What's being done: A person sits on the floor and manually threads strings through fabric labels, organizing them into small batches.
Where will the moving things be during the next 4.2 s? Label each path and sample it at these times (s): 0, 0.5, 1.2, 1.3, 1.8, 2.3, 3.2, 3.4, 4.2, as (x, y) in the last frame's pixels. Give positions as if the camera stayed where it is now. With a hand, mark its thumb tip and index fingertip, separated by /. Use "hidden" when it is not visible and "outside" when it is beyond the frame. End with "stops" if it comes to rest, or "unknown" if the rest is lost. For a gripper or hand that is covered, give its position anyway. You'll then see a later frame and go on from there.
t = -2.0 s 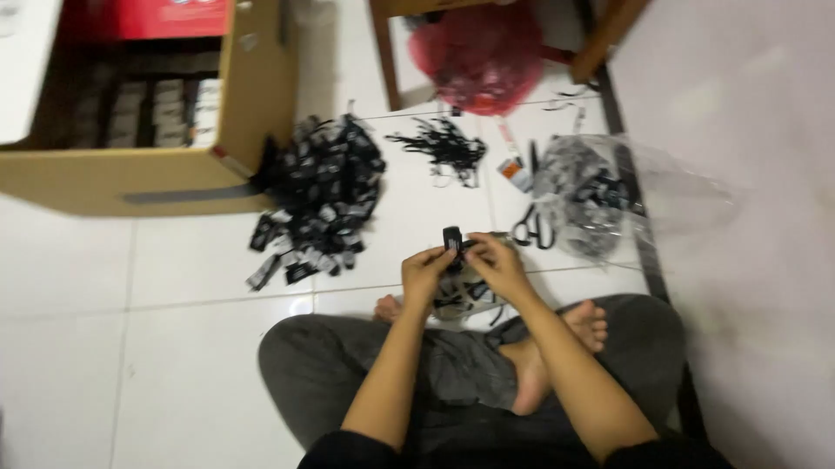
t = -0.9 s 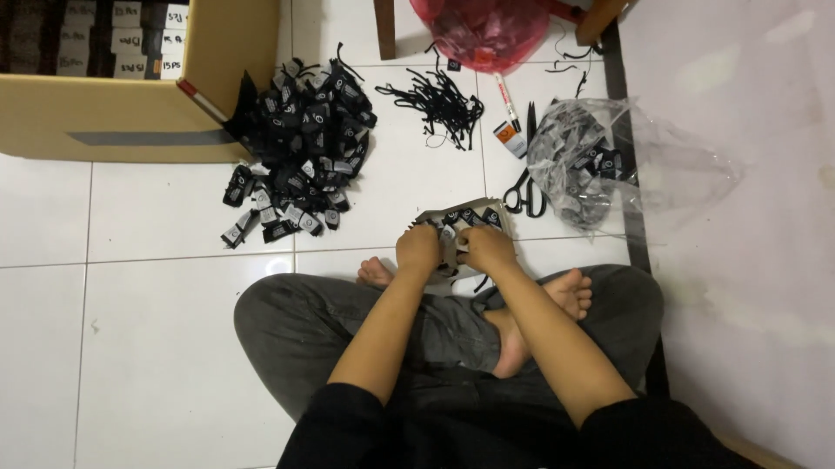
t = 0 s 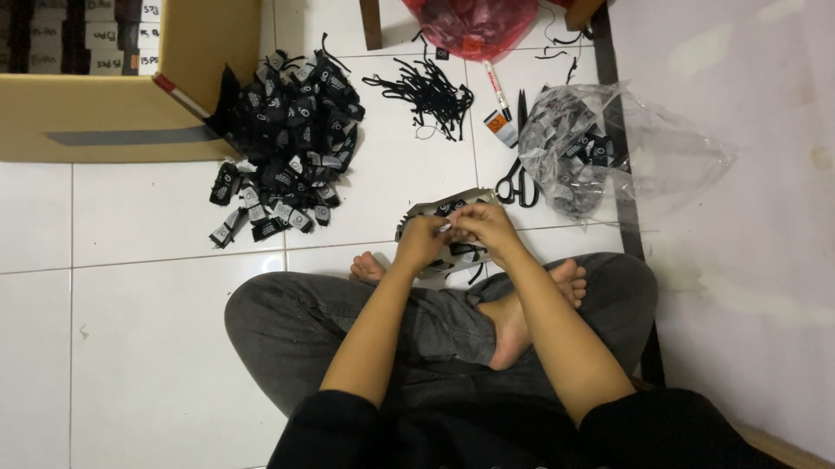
stack of black fabric labels: (444, 229) (412, 214) (440, 212) (442, 212) (447, 221) (438, 216) (432, 216) (438, 218) (446, 221)
left hand: (447, 235)/(452, 225) (412, 198)/(432, 199) (440, 206)/(438, 205) (439, 204)/(438, 205) (450, 213)/(446, 212) (436, 203)/(435, 203) (426, 203)/(425, 204) (437, 203)/(435, 205) (439, 211)/(439, 209)
right hand: (453, 223)/(450, 217) (461, 219)/(457, 213) (452, 215)/(462, 198) (455, 211)/(461, 201) (451, 217)/(460, 198) (444, 233)/(451, 205) (462, 218)/(449, 211) (455, 209)/(452, 201) (451, 217)/(451, 211)

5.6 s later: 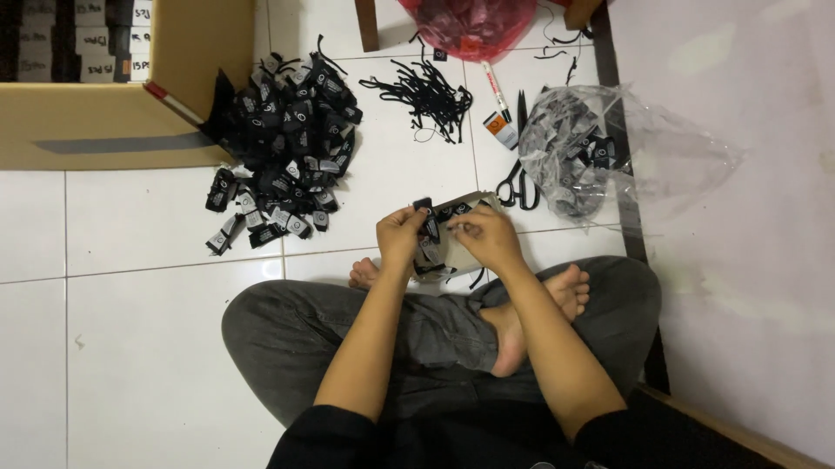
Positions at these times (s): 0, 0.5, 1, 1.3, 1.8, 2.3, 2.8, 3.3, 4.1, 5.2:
stack of black fabric labels: (427, 220) (444, 232) (443, 230) (441, 227) (438, 220) (437, 217) (438, 222) (431, 219) (442, 231) (421, 221)
left hand: (424, 215)/(423, 214) (442, 221)/(439, 218) (442, 221)/(440, 219) (439, 218)/(437, 218) (434, 213)/(433, 213) (433, 209)/(434, 209) (438, 211)/(439, 210) (426, 210)/(424, 209) (443, 217)/(437, 216) (408, 211)/(410, 212)
right hand: (456, 234)/(450, 224) (451, 229)/(457, 202) (459, 223)/(443, 213) (457, 223)/(439, 212) (455, 230)/(435, 219) (451, 233)/(455, 183) (444, 239)/(452, 208) (473, 234)/(471, 226) (456, 224)/(448, 217) (483, 237)/(481, 229)

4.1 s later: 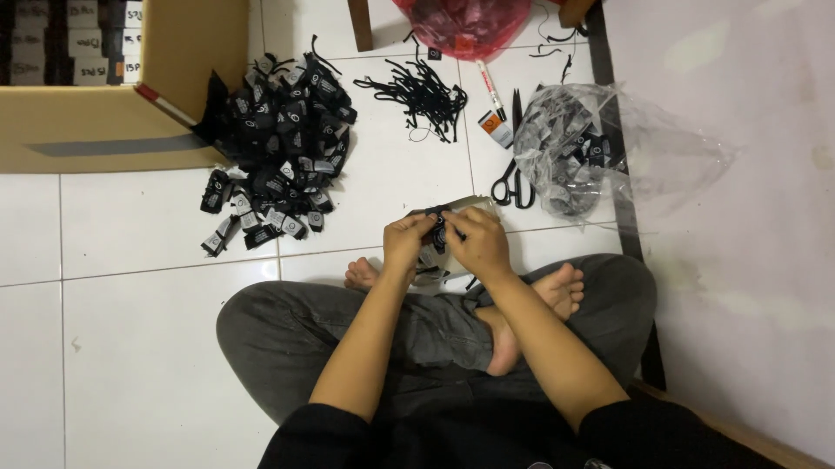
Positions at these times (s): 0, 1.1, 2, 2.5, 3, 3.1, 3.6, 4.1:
stack of black fabric labels: (437, 229) (416, 220) (443, 232) (446, 229) (421, 217) stops
left hand: (438, 216)/(432, 215) (403, 210)/(406, 211) (439, 216)/(439, 215) (445, 219)/(443, 213) (412, 210)/(414, 209) stops
right hand: (451, 222)/(443, 216) (478, 235)/(476, 228) (445, 218)/(445, 210) (448, 209)/(445, 223) (462, 227)/(461, 221) (458, 227)/(456, 216) (454, 225)/(454, 231) (453, 228)/(455, 229)

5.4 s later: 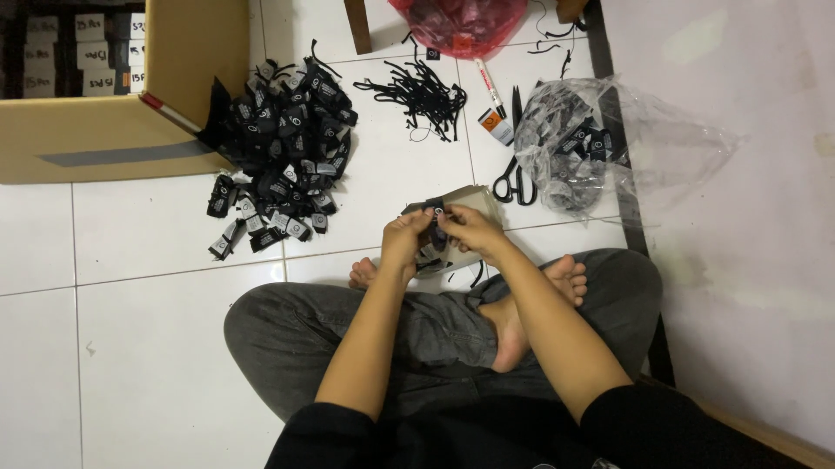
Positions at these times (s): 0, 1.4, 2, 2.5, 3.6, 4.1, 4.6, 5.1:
stack of black fabric labels: (434, 225) (431, 223) (436, 222) (391, 209) (430, 219) (440, 223) (423, 214) (433, 220)
left hand: (430, 213)/(428, 211) (431, 211)/(429, 209) (434, 210)/(431, 206) (386, 206)/(385, 206) (431, 211)/(428, 209) (440, 217)/(437, 215) (417, 206)/(417, 207) (428, 211)/(428, 210)
right hand: (436, 214)/(438, 213) (439, 216)/(439, 207) (446, 208)/(445, 201) (435, 235)/(428, 231) (445, 215)/(453, 208) (440, 212)/(451, 216) (425, 242)/(434, 229) (437, 214)/(436, 215)

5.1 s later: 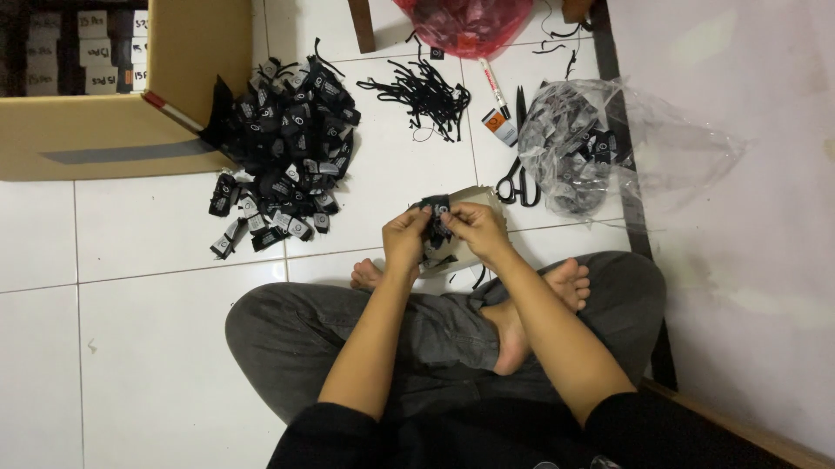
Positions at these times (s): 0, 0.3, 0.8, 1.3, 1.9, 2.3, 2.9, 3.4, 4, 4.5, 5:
stack of black fabric labels: (436, 220) (439, 225) (428, 222) (418, 216) (404, 213) (429, 220) (434, 223) (433, 223) (432, 223) (436, 226) (438, 227)
left hand: (430, 210)/(431, 209) (432, 215)/(431, 212) (425, 210)/(424, 211) (414, 203)/(415, 205) (397, 200)/(396, 201) (425, 207)/(422, 205) (431, 210)/(426, 209) (430, 211)/(423, 209) (432, 212)/(425, 209) stops
right hand: (440, 214)/(438, 215) (441, 216)/(442, 225) (433, 226)/(440, 240) (444, 254)/(443, 251) (466, 210)/(460, 204) (453, 220)/(442, 212) (448, 214)/(444, 214) (453, 219)/(443, 199) (450, 214)/(448, 184) (449, 210)/(448, 208) (440, 219)/(440, 204)

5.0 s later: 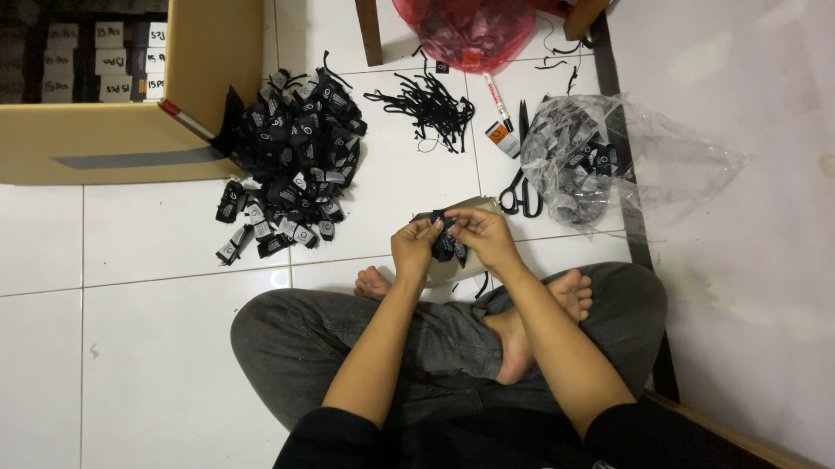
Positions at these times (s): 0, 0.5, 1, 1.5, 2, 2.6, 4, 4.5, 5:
stack of black fabric labels: (444, 236) (451, 237) (448, 237) (445, 240) (448, 240) (446, 241) (492, 253) (475, 251) (492, 271)
left hand: (440, 223)/(436, 221) (456, 225)/(452, 220) (447, 224)/(445, 223) (444, 226)/(440, 227) (454, 226)/(451, 227) (441, 229)/(436, 228) (459, 213)/(479, 234) (489, 221)/(503, 259) (521, 304)/(497, 303)
right hand: (446, 228)/(446, 213) (453, 219)/(461, 220) (456, 217)/(462, 221) (455, 219)/(443, 220) (454, 219)/(458, 218) (441, 249)/(447, 233) (495, 258)/(507, 239) (492, 266)/(503, 269) (506, 274)/(486, 209)

